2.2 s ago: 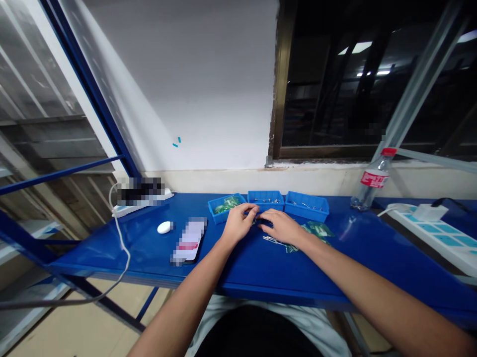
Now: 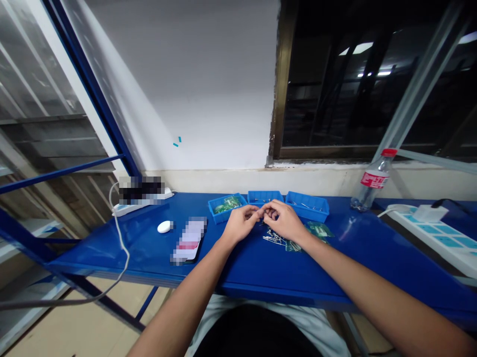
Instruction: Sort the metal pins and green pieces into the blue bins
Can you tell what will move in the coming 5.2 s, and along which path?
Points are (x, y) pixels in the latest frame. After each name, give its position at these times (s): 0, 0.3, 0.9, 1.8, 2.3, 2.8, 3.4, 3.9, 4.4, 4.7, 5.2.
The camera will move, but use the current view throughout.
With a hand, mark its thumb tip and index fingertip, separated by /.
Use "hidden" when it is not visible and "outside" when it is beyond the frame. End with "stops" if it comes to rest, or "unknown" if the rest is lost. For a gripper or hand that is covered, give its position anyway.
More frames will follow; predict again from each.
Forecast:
left hand: (263, 212)/(263, 212) (264, 214)/(264, 214) (260, 219)/(261, 212) (262, 215)/(262, 213) (260, 217)/(261, 209) (266, 215)/(265, 216) (259, 219)/(262, 212) (250, 212)/(254, 207) (250, 212)/(254, 205) (247, 214)/(254, 206) (260, 214)/(263, 212)
right hand: (267, 215)/(261, 213) (266, 216)/(260, 214) (262, 215)/(261, 215) (265, 215)/(260, 214) (265, 216)/(262, 211) (266, 218)/(262, 216) (264, 217)/(263, 213) (277, 201)/(275, 198) (264, 216)/(260, 215) (263, 223)/(261, 226) (266, 214)/(263, 214)

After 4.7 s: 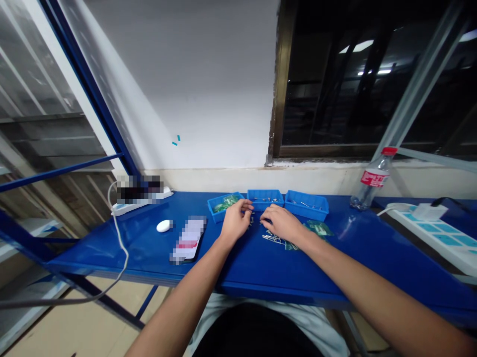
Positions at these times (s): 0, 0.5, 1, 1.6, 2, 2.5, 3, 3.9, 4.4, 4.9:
left hand: (247, 213)/(254, 205) (259, 213)/(263, 211) (260, 214)/(262, 212) (261, 213)/(262, 210) (262, 214)/(263, 212) (260, 215)/(261, 212) (261, 215)/(263, 211) (261, 211)/(261, 206) (255, 208)/(256, 207) (254, 209)/(257, 207)
right hand: (263, 221)/(261, 225) (265, 213)/(263, 212) (263, 211)/(263, 210) (265, 215)/(261, 212) (265, 214)/(261, 212) (264, 217)/(261, 212) (265, 213)/(261, 212) (266, 210)/(264, 203) (290, 196)/(286, 190) (277, 203)/(271, 202)

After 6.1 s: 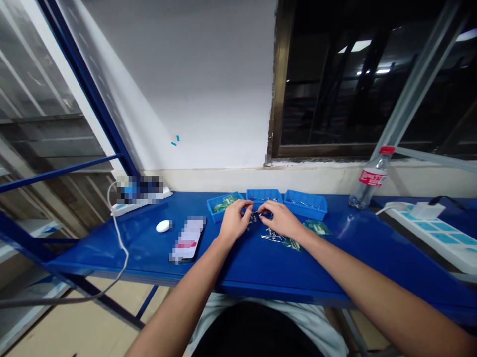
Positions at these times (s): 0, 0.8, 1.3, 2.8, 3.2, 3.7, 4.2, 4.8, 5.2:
left hand: (252, 207)/(256, 204) (259, 209)/(260, 212) (259, 215)/(260, 213) (260, 212)/(258, 209) (255, 208)/(255, 206) (251, 205)/(252, 203) (252, 205)/(253, 204) (260, 218)/(264, 211) (259, 214)/(263, 214)
right hand: (262, 216)/(259, 215) (263, 212)/(258, 210) (262, 212)/(259, 211) (263, 212)/(259, 205) (276, 199)/(272, 199) (251, 233)/(243, 227) (260, 225)/(256, 227) (262, 211)/(258, 210) (260, 211)/(259, 209)

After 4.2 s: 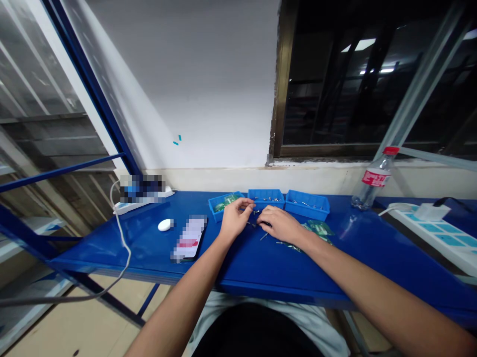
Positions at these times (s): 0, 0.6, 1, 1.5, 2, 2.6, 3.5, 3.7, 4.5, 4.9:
left hand: (254, 205)/(255, 204) (262, 218)/(265, 211) (260, 214)/(264, 214) (263, 212)/(262, 209) (263, 211)/(264, 213) (260, 217)/(261, 211) (259, 213)/(257, 206) (256, 211)/(255, 204) (255, 210)/(255, 203) (259, 210)/(261, 208)
right hand: (261, 225)/(257, 227) (263, 211)/(259, 210) (262, 211)/(260, 209) (264, 211)/(262, 207) (265, 212)/(261, 211) (263, 213)/(262, 210) (271, 206)/(267, 199) (278, 199)/(274, 197) (262, 222)/(256, 224) (265, 211)/(258, 207)

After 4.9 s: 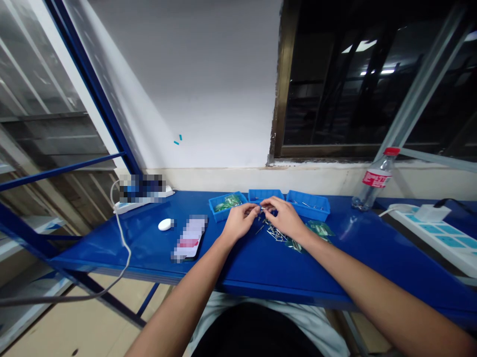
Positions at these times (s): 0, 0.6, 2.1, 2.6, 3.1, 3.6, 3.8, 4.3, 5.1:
left hand: (260, 210)/(262, 209) (261, 213)/(263, 210) (260, 213)/(260, 208) (255, 206)/(254, 201) (254, 204)/(254, 202) (255, 204)/(255, 203) (255, 204)/(255, 204) (256, 207)/(257, 207) (263, 211)/(264, 203)
right hand: (266, 211)/(259, 207) (264, 211)/(260, 210) (263, 213)/(262, 210) (277, 202)/(272, 200) (280, 199)/(276, 197) (268, 232)/(272, 225) (274, 235)/(275, 225) (275, 221)/(272, 224) (270, 211)/(263, 203)

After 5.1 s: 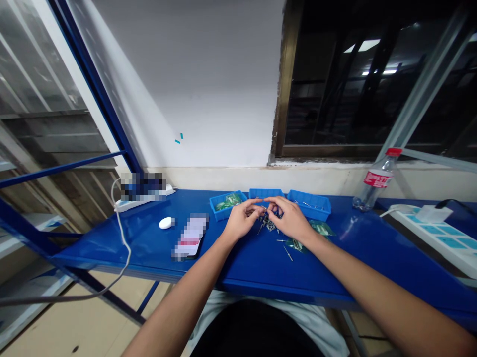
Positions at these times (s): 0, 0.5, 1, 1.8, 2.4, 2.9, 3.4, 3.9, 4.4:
small green plastic bag: hidden hidden hidden hidden (291, 221) (290, 220) (289, 221) (282, 202) (267, 204)
left hand: (264, 210)/(264, 202) (264, 211)/(265, 204) (265, 217)/(264, 201) (265, 212)/(262, 201) (257, 204)/(256, 201) (257, 205)/(257, 203) (258, 208)/(259, 205) (266, 212)/(265, 207) (265, 210)/(264, 213)
right hand: (271, 211)/(263, 203) (265, 213)/(263, 212) (265, 211)/(269, 217) (266, 212)/(263, 211) (293, 197)/(298, 203) (285, 222)/(287, 217) (286, 219)/(284, 212) (285, 198)/(284, 192) (270, 207)/(271, 202)

